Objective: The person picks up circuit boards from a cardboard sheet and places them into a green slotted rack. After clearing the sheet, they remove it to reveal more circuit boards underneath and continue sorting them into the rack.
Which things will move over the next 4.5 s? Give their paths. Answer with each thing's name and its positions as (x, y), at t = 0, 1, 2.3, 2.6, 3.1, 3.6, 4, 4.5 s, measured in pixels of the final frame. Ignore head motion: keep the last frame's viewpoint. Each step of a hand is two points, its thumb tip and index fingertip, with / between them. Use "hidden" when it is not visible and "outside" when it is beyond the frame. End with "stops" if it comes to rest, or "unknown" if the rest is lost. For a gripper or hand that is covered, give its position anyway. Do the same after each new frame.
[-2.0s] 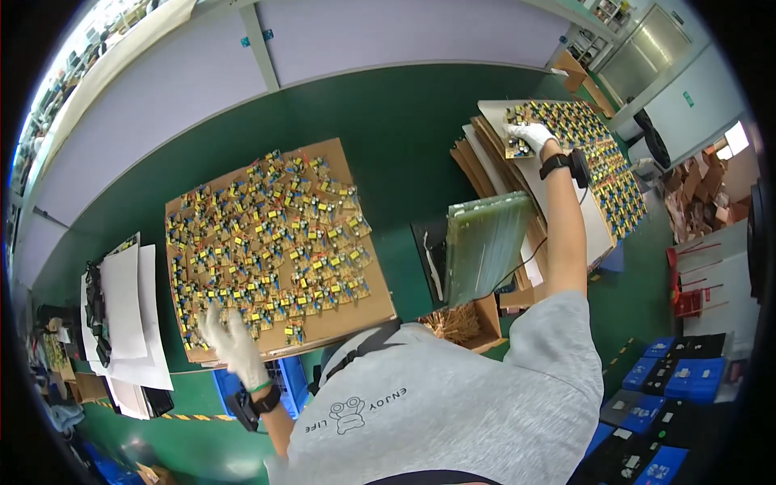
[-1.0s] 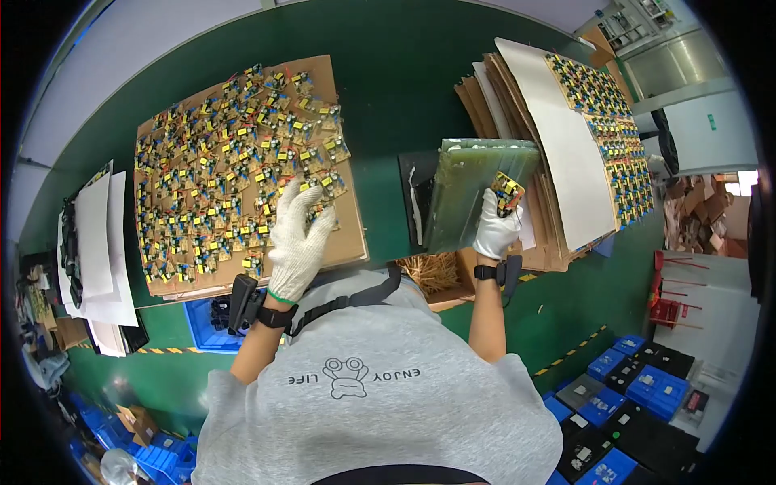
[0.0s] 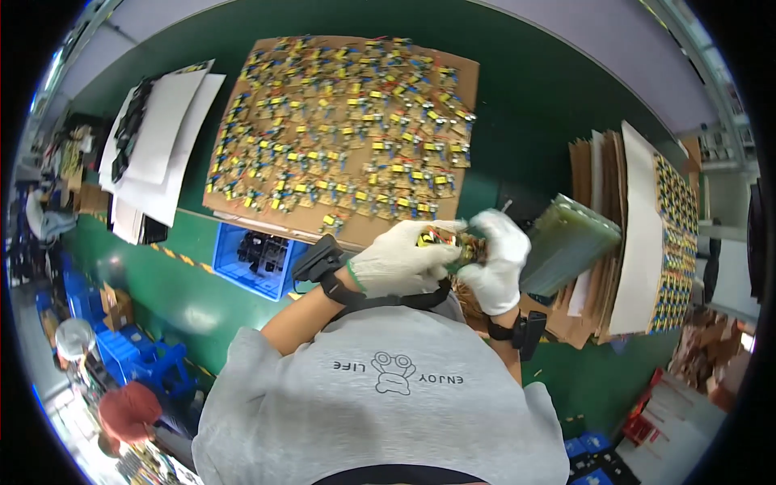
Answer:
yellow circuit board strip: (451, 245) (245, 169) (250, 168) (270, 164) (289, 169) (317, 176) (319, 178) (376, 229)
small yellow circuit board: hidden (463, 219) (395, 228) (385, 230) (385, 239) (369, 231) (353, 222) hidden
left hand: (455, 270)/(465, 241) (228, 178)/(243, 159) (237, 172)/(253, 160) (252, 166)/(269, 159) (270, 169)/(286, 157) (300, 177)/(314, 164) (313, 177)/(331, 164) (366, 218)/(371, 215)
right hand: (456, 256)/(472, 222) (446, 214)/(456, 213) (364, 243)/(388, 222) (388, 252)/(399, 221) (388, 252)/(398, 251) (369, 242)/(376, 239) (361, 231)/(374, 224) (422, 211)/(411, 213)

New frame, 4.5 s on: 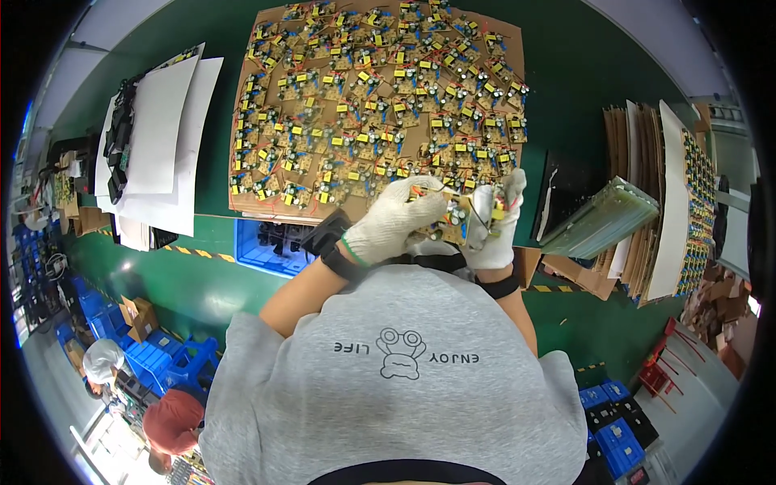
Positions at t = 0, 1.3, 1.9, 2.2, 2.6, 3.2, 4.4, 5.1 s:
yellow circuit board strip: (446, 216) (387, 192) (455, 208) (443, 200) (402, 186) (404, 197) hidden hidden
small yellow circuit board: (497, 206) (458, 220) hidden hidden hidden hidden hidden hidden
small yellow circuit board: hidden hidden hidden (502, 208) (506, 192) (506, 192) (543, 83) (496, 46)
left hand: (443, 210)/(443, 203) (365, 171)/(373, 162) (438, 181)/(445, 171) (430, 142)/(454, 185) (368, 136)/(408, 159) (370, 149)/(405, 167) (437, 138)/(429, 130) (415, 143)/(415, 137)
right hand: (490, 193)/(472, 193) (459, 232)/(472, 206) (472, 192)/(466, 188) (530, 183)/(495, 209) (472, 230)/(505, 208) (507, 206)/(520, 187) (522, 80)/(535, 80) (508, 50)/(508, 34)

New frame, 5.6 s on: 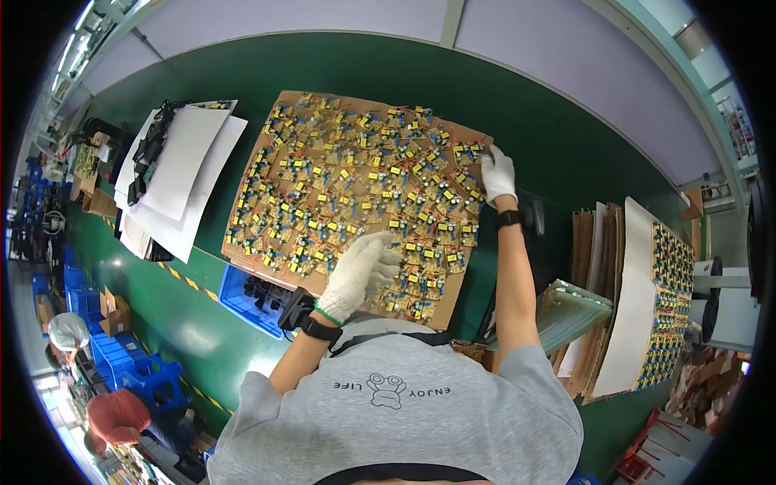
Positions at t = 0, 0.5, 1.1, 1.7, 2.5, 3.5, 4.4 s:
left hand: (377, 240)/(388, 238) (373, 246)/(387, 246) (376, 251)/(387, 249) (377, 255)/(389, 252) (384, 253)/(395, 255) stops
right hand: (485, 154)/(488, 148) (467, 198)/(483, 186) (475, 198)/(488, 190) (477, 210)/(485, 196) (471, 210)/(481, 199) (476, 231)/(481, 222) (504, 240)/(494, 237)

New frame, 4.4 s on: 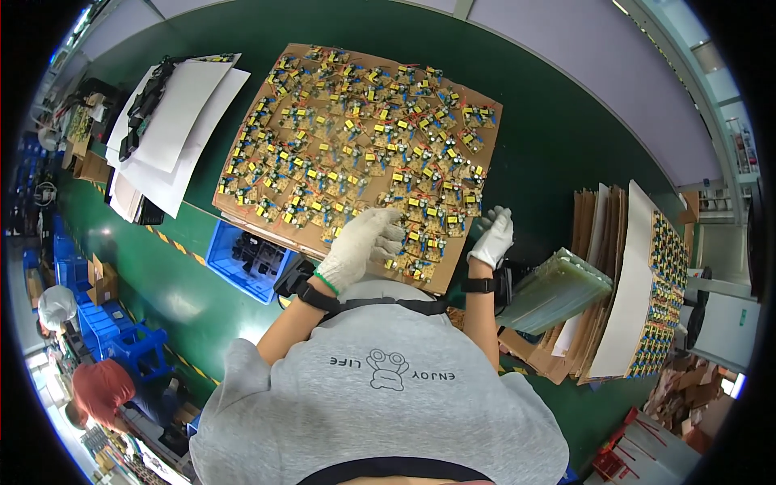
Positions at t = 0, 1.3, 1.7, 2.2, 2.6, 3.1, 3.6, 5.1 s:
small yellow circuit board: hidden (430, 84) (444, 53) (384, 67) (380, 71) (380, 73) hidden hidden
left hand: (384, 209)/(397, 215) (247, 181)/(271, 183) (251, 150)/(277, 151) (255, 151)/(278, 152) (266, 147)/(288, 149) (263, 144)/(284, 149) (266, 138)/(286, 144) (272, 148)/(284, 152)
right hand: (507, 210)/(496, 207) (431, 83)/(453, 90) (430, 56)/(449, 52) (387, 63)/(384, 61) (390, 65)/(379, 61) (452, 54)/(446, 50) (467, 83)/(464, 79) (421, 63)/(428, 65)

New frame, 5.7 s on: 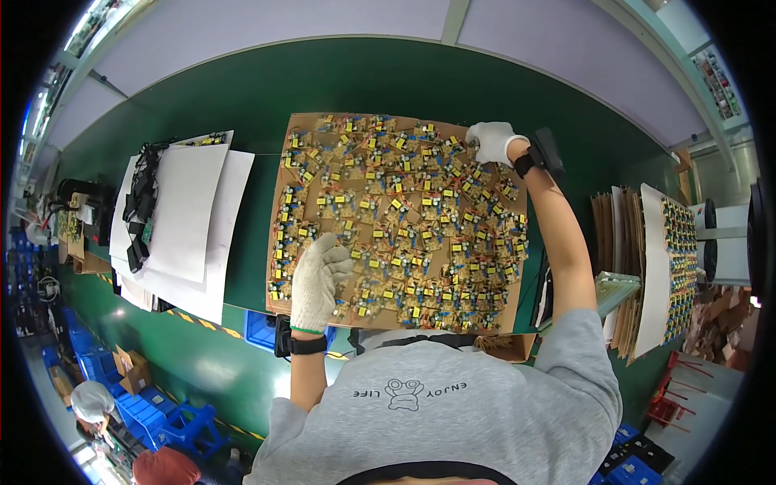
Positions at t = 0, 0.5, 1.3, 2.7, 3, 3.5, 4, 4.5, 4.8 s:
plain brown cardboard sheet: hidden hidden hidden outside outside outside outside (347, 206) (395, 239)
left hand: (316, 242)/(332, 237) (312, 243)/(331, 243) (328, 241)/(335, 246) (273, 253)/(261, 251) (270, 251)/(264, 251) (281, 256)/(267, 253) (213, 299)/(222, 291) (188, 259)/(219, 234) (278, 251)/(259, 217)
right hand: (481, 152)/(470, 135) (464, 149)/(461, 136) (514, 162)/(506, 146) (513, 238)/(516, 236) (512, 238)/(516, 236) (542, 9)/outside outside (523, 305)/(530, 276) (481, 331)/(475, 307)

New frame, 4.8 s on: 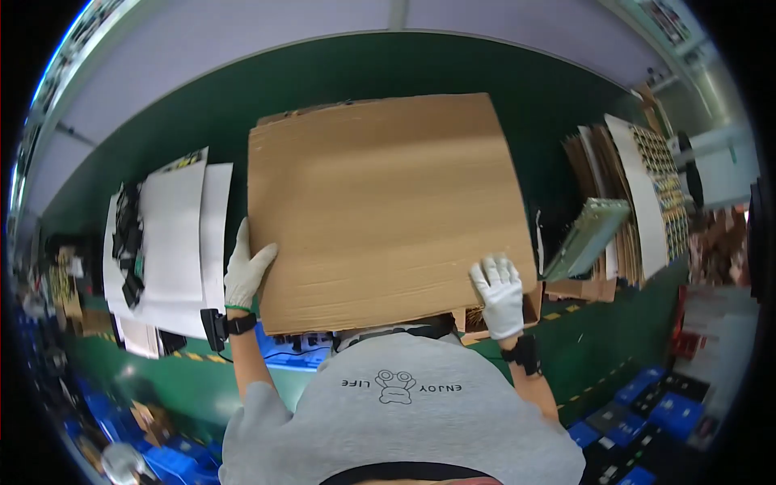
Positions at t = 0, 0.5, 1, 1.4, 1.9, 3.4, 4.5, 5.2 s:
plain brown cardboard sheet: (386, 212) (386, 193) (382, 188) (387, 192) (405, 193) (420, 195) stops
yellow circuit board strip: hidden hidden hidden hidden hidden (663, 250) (602, 233) (601, 247)
left hand: (273, 248)/(248, 221) (348, 232)/(318, 194) (377, 239)/(357, 201) (377, 241)/(357, 202) (355, 235)/(343, 198) (458, 213)/(452, 178) (513, 242)/(515, 206) (567, 258)/(562, 224)
right hand: (491, 289)/(478, 265) (476, 282)/(463, 258) (458, 195)/(473, 168) (444, 176)/(465, 153) (479, 247)/(492, 227) (666, 241)/(664, 238) (595, 231)/(602, 237) (605, 239)/(601, 242)

